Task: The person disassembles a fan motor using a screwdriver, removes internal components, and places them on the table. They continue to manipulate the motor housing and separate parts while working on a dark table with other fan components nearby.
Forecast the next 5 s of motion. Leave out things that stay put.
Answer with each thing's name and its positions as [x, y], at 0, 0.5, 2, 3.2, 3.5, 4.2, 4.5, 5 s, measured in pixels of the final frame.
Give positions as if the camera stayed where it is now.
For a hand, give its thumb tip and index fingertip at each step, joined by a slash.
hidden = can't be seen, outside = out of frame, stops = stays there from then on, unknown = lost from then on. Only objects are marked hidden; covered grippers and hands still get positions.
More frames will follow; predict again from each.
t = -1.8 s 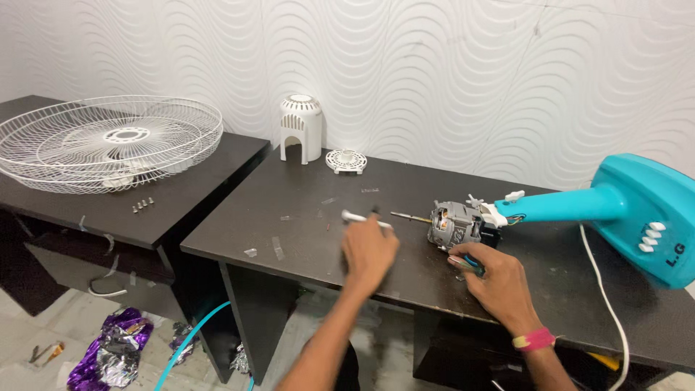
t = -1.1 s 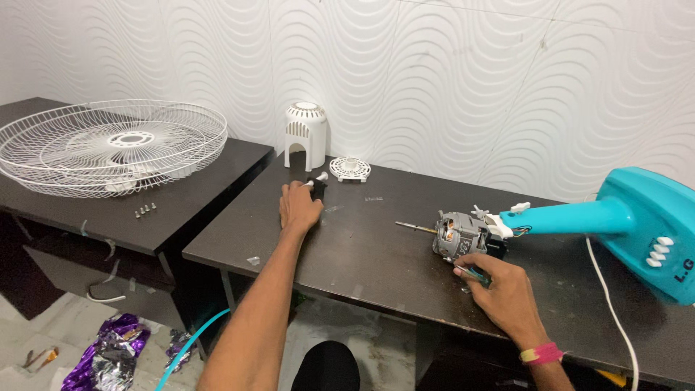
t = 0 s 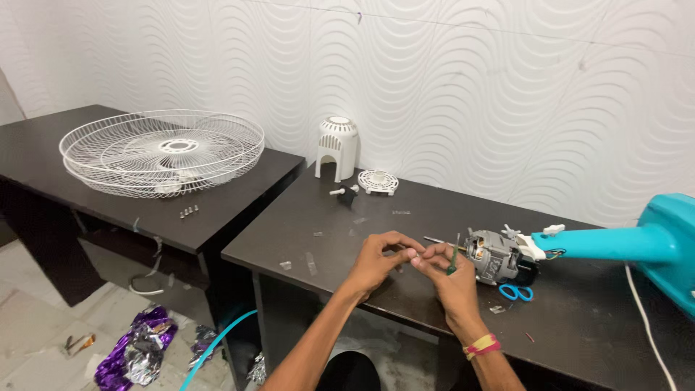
green screwdriver: [454, 258] [438, 260] [434, 254] [541, 275] [522, 285] [513, 292] [537, 281] [544, 283]
grey fan motor: [500, 258] [500, 258] [500, 258] [503, 258] [479, 242] [472, 239] [467, 236] [452, 222]
left hand: [416, 252]/[419, 251] [398, 253]/[397, 249] [283, 204]/[281, 204] [483, 284]/[500, 235] [463, 264]/[474, 223] [485, 273]/[478, 218] [483, 272]/[463, 213] [473, 249]/[425, 201]
right hand: [414, 262]/[424, 257] [415, 261]/[418, 254] [423, 259]/[423, 255] [535, 281]/[533, 264] [512, 301]/[519, 245] [509, 307]/[492, 260] [523, 276]/[515, 270] [532, 277]/[525, 271]

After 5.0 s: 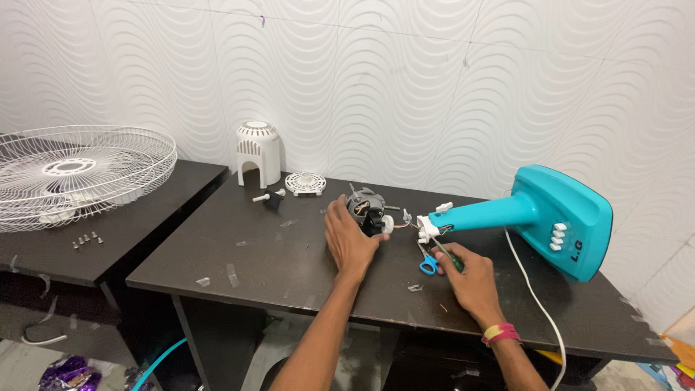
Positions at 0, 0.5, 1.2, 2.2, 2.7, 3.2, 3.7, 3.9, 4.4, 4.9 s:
green screwdriver: [450, 256] [509, 249] [580, 226] [505, 218] [527, 215] [569, 221] [470, 214] [459, 215] [466, 219] [457, 236]
grey fan motor: [368, 213] [368, 209] [369, 213] [368, 207] [355, 206] [352, 208] stops
turquoise fan base with neck: [530, 213] [530, 213] [519, 206] [466, 190] [479, 190] [496, 192] [499, 188] [492, 189] [496, 193] [526, 207]
left hand: [390, 235]/[341, 196] [414, 264]/[409, 236] [386, 241]/[354, 195] [365, 239]/[364, 196] [364, 228]/[346, 191] [341, 224]/[337, 191] [422, 251]/[417, 222] [428, 238]/[406, 204] [427, 236]/[407, 208] [422, 238]/[419, 203]
right hand: [439, 253]/[435, 249] [489, 248]/[499, 242] [549, 226]/[585, 226] [475, 216]/[505, 210] [494, 215]/[521, 215] [545, 211]/[579, 200] [467, 214]/[477, 208] [454, 216]/[460, 212] [466, 212]/[464, 215] [442, 228]/[448, 232]

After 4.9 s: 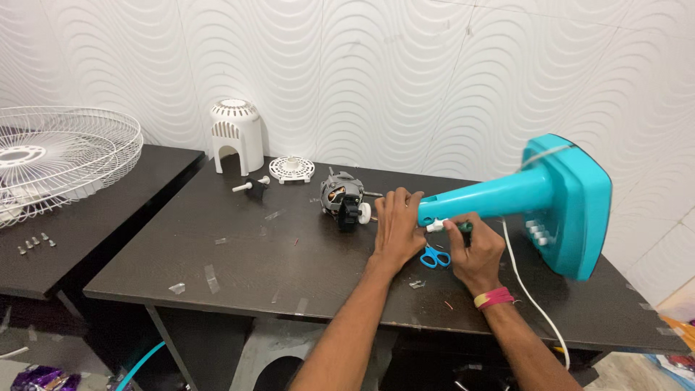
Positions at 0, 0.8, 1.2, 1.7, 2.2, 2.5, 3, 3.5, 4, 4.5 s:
green screwdriver: [463, 227] [454, 229] [485, 221] [451, 230] [452, 225] [451, 223] [455, 214] [468, 225] [465, 200] [457, 211]
turquoise fan base with neck: [534, 193] [485, 161] [488, 163] [495, 167] [501, 172] [501, 170] [503, 169] [475, 157] [480, 157] [480, 160]
white plastic wing knob: [437, 226] [437, 226] [437, 226] [440, 213] [446, 219] [446, 217] [443, 219] [442, 214] [442, 209] [438, 218]
right hand: [446, 219]/[453, 223] [446, 226]/[456, 224] [474, 213]/[472, 225] [431, 218]/[446, 216] [431, 215]/[442, 217] [434, 215]/[443, 212] [433, 222]/[441, 226] [431, 219]/[440, 211] [431, 215]/[442, 220] [429, 206]/[433, 222]

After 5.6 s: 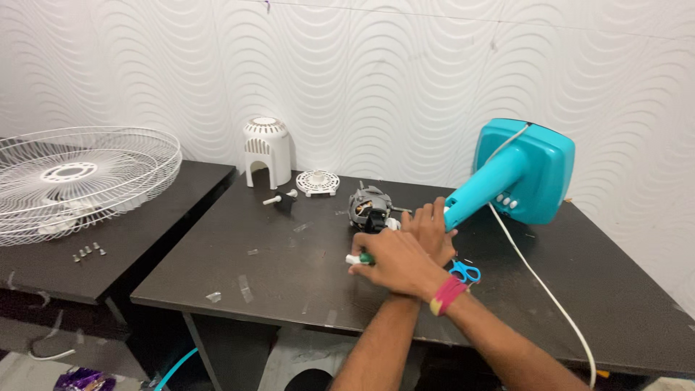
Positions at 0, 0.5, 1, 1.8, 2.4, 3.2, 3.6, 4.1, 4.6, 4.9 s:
green screwdriver: [366, 258] [352, 242] [292, 223] [285, 199] [485, 207] [465, 230] [463, 232] [463, 235] [463, 229] [454, 234]
turquoise fan base with neck: [508, 171] [510, 168] [508, 170] [503, 165] [494, 164] [500, 170] [499, 172] [503, 173] [496, 169] [495, 170]
white plastic wing knob: [353, 260] [280, 228] [279, 229] [245, 211] stops
right hand: [350, 272]/[360, 256] [342, 253]/[345, 239] [286, 233]/[285, 220] [279, 206]/[284, 199] [495, 220]/[497, 220] [464, 234]/[466, 231] [465, 236]/[467, 230] [465, 232]/[456, 244] [458, 229]/[450, 228] [463, 243]/[464, 231]

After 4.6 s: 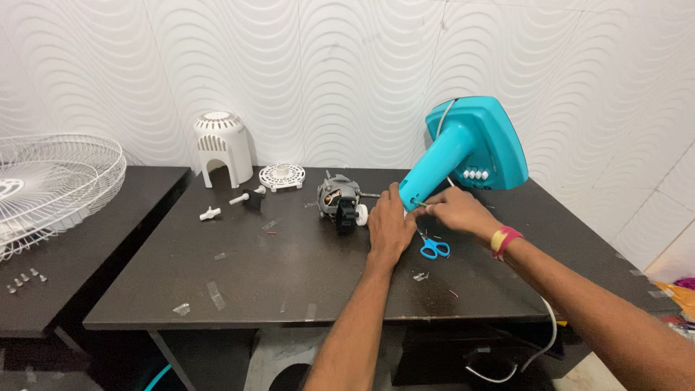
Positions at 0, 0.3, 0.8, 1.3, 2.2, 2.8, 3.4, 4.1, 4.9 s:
right hand: [428, 208]/[419, 207] [434, 220]/[434, 209] [433, 202]/[425, 207] [430, 204]/[417, 192] [441, 207]/[433, 214] [441, 228]/[429, 206] [438, 210]/[434, 202] [434, 211]/[438, 201] [438, 214]/[437, 215]

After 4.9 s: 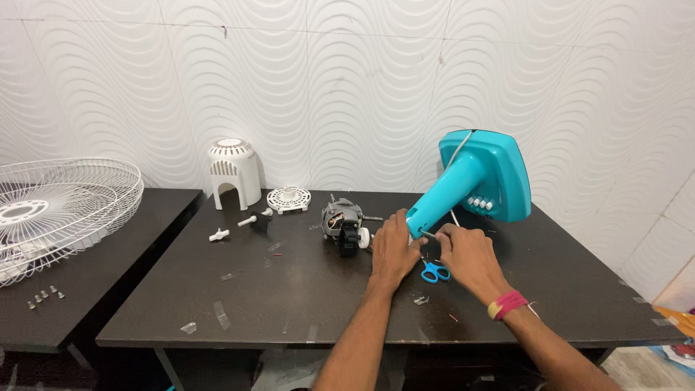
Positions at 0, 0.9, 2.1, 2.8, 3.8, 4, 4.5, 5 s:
right hand: [440, 237]/[440, 238] [441, 240]/[438, 231] [446, 236]/[444, 228] stops

